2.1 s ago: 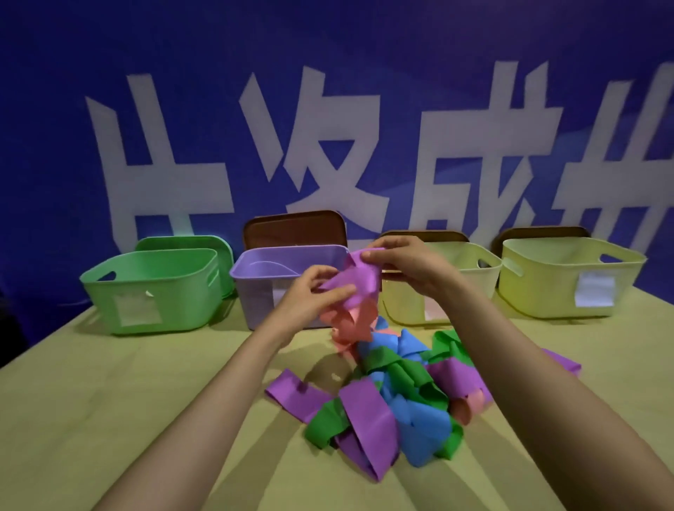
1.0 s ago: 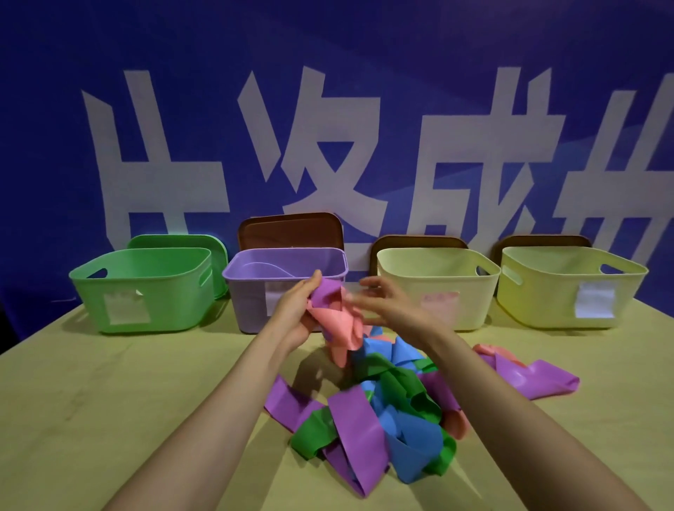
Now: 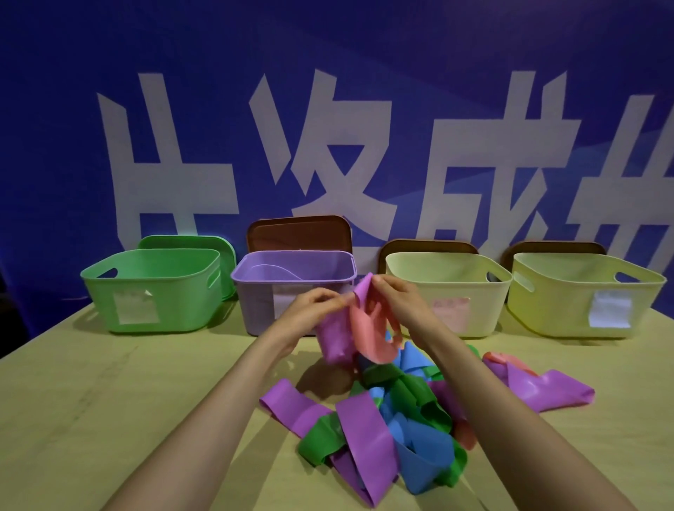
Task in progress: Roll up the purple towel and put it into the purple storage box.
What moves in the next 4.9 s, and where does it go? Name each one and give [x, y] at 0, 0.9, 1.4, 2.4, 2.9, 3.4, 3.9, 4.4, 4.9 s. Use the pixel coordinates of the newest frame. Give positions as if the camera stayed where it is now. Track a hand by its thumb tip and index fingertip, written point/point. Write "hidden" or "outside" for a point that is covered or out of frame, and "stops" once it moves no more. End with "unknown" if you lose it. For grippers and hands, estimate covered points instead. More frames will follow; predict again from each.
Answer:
purple towel band: [338, 332] [318, 336] [331, 316] [362, 315] [363, 288] [357, 288] [351, 280] [359, 266] [343, 286]
pink towel band: [374, 329] [400, 308] [391, 335] [385, 355] stops
left hand: [353, 291]/[347, 300] [301, 302]/[308, 298] [312, 257]/[324, 259] [340, 259]/[353, 260] [354, 225]/[354, 210] [343, 196]/[352, 199] [373, 242]/[378, 241] [375, 302]/[359, 269] [350, 221]/[360, 213]
right hand: [374, 276]/[364, 290] [414, 268]/[404, 274] [392, 298]/[402, 305] [364, 247]/[357, 248] [363, 210]/[363, 211] [365, 200]/[363, 194] [354, 183]/[355, 189] [373, 187]/[372, 173] [354, 195]/[351, 189]

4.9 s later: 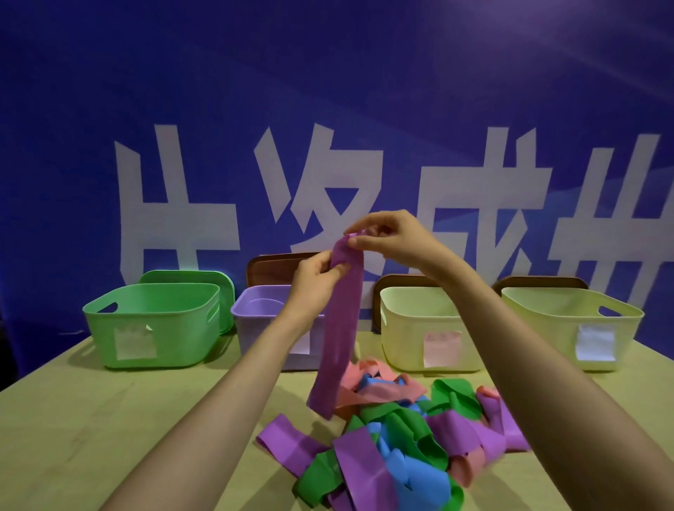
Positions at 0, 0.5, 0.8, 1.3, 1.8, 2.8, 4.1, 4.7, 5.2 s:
purple towel band: [340, 321] [347, 311] [352, 296] [370, 371] [370, 455] [370, 439] stops
left hand: [347, 260]/[355, 253] [359, 286]/[365, 282] [362, 350]/[363, 343] [369, 317]/[379, 317] [359, 345]/[360, 339] [367, 347]/[375, 351] [368, 359]/[371, 349] [362, 352]/[365, 344] [365, 351]/[366, 346]
right hand: [350, 237]/[347, 231] [352, 226]/[348, 222] [369, 220]/[366, 215] [376, 242]/[372, 237] [364, 353]/[367, 343] [375, 349]/[364, 346] [375, 354]/[371, 341] [373, 348]/[366, 348] [374, 354]/[371, 344]

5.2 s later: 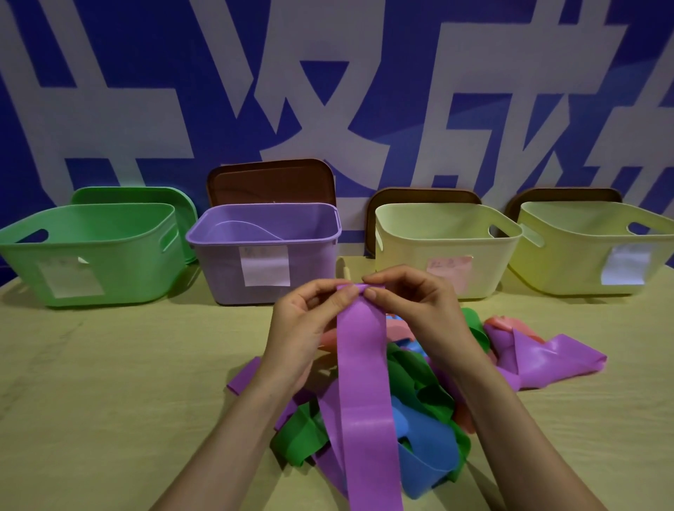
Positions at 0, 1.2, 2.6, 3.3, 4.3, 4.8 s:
purple towel band: [366, 400] [370, 394] [378, 397] [379, 395] [391, 400] [387, 399]
left hand: [356, 290]/[359, 283] [369, 302]/[368, 291] [373, 311]/[373, 294] [372, 314]/[373, 300] [364, 303]/[381, 301] [365, 305]/[378, 298]
right hand: [369, 295]/[365, 280] [375, 285]/[367, 279] [376, 296]/[367, 286] [368, 305]/[367, 287] [383, 317]/[373, 298] [382, 306]/[371, 296]

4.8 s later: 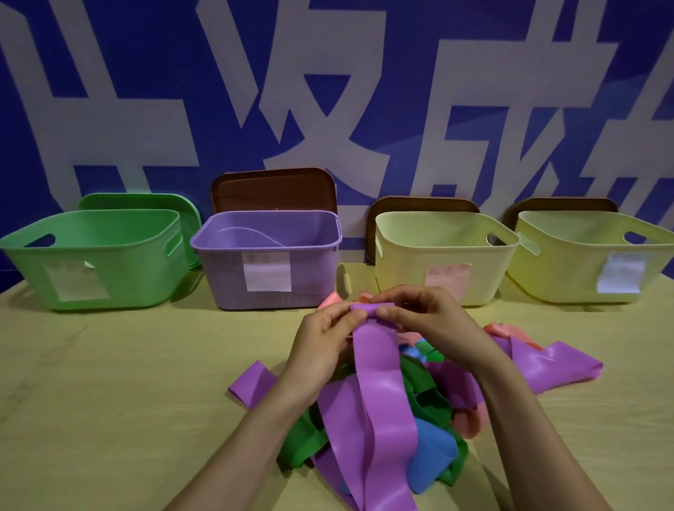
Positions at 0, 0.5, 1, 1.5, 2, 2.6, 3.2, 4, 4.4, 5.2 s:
purple towel band: [385, 402] [384, 396] [384, 391] [382, 375] [381, 371] [379, 357] [376, 355] [366, 329] [367, 323] [370, 313]
left hand: [365, 310]/[377, 304] [373, 319]/[375, 307] [369, 309]/[372, 301] [375, 322]/[374, 308] [367, 307]/[375, 303] [371, 318]/[367, 298] [364, 309]/[367, 299] [367, 317]/[364, 302] [359, 308]/[359, 295] [355, 305]/[358, 295]
right hand: [381, 312]/[370, 302] [376, 305]/[371, 295] [373, 323]/[369, 291] [376, 306]/[372, 290] [373, 323]/[370, 294] [375, 307]/[373, 290] [371, 322]/[370, 300] [371, 307]/[367, 285] [367, 314]/[366, 280] [367, 311]/[362, 286]

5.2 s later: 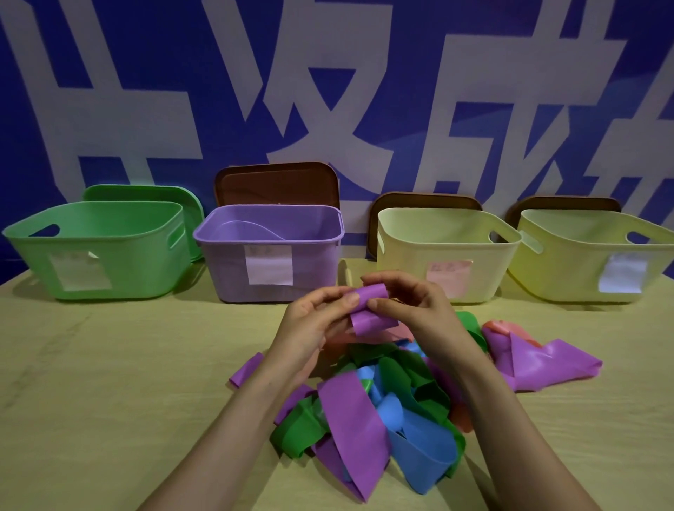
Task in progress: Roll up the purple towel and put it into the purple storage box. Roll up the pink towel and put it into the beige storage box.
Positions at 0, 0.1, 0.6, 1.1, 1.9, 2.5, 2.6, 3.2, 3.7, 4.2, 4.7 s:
purple towel band: [371, 307] [367, 295] [361, 286] [349, 288] [294, 192] [252, 195] [251, 211] [244, 265] [240, 256] stops
left hand: [356, 299]/[359, 289] [352, 296]/[354, 283] [353, 302]/[345, 285] [354, 307]/[343, 283] [294, 220]/[287, 203] [243, 188]/[252, 202] [243, 193]/[253, 215] [248, 230]/[256, 251] [247, 195]/[254, 210] [340, 159]/[349, 156] [344, 351]/[357, 325]
right hand: [368, 305]/[363, 280] [366, 300]/[370, 266] [358, 297]/[361, 272] [354, 302]/[356, 281] [298, 210]/[304, 193] [256, 209]/[262, 198] [255, 224]/[259, 214] [237, 265]/[253, 275] [256, 223]/[254, 227] [387, 162]/[384, 157] [371, 329]/[370, 313]

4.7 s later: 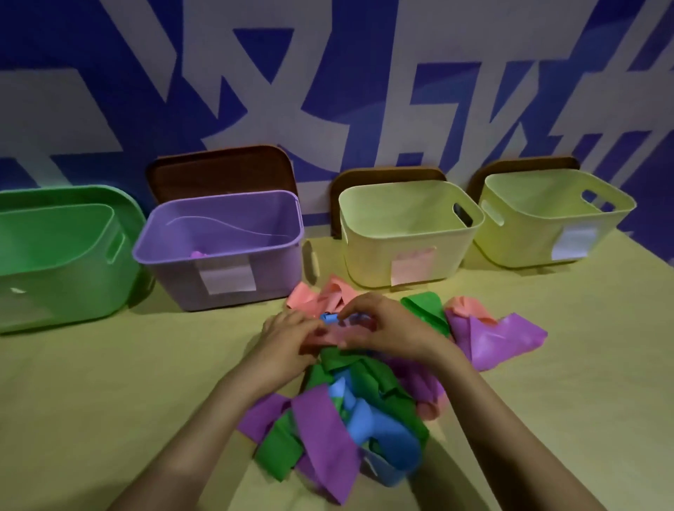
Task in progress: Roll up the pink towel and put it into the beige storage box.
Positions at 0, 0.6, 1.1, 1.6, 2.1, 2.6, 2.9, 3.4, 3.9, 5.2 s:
pink towel band: [339, 333] [344, 267] [350, 189] [340, 238] [334, 241] [328, 265] [350, 256] [340, 283] [337, 290] [358, 423]
left hand: [316, 355]/[327, 326] [317, 296]/[312, 298] [271, 178]/[276, 181] [268, 238]/[286, 203] [243, 254]/[252, 256] [259, 248]/[257, 217] [294, 225]/[300, 211] [328, 174]/[320, 147] [309, 120]/[316, 123] [364, 411]/[362, 392]
right hand: [340, 340]/[338, 319] [379, 232]/[368, 238] [400, 154]/[396, 165] [413, 237]/[403, 241] [430, 221]/[430, 226] [400, 268]/[388, 251] [378, 272]/[374, 262] [340, 178]/[337, 174] [340, 129]/[334, 114] [356, 257]/[344, 250]

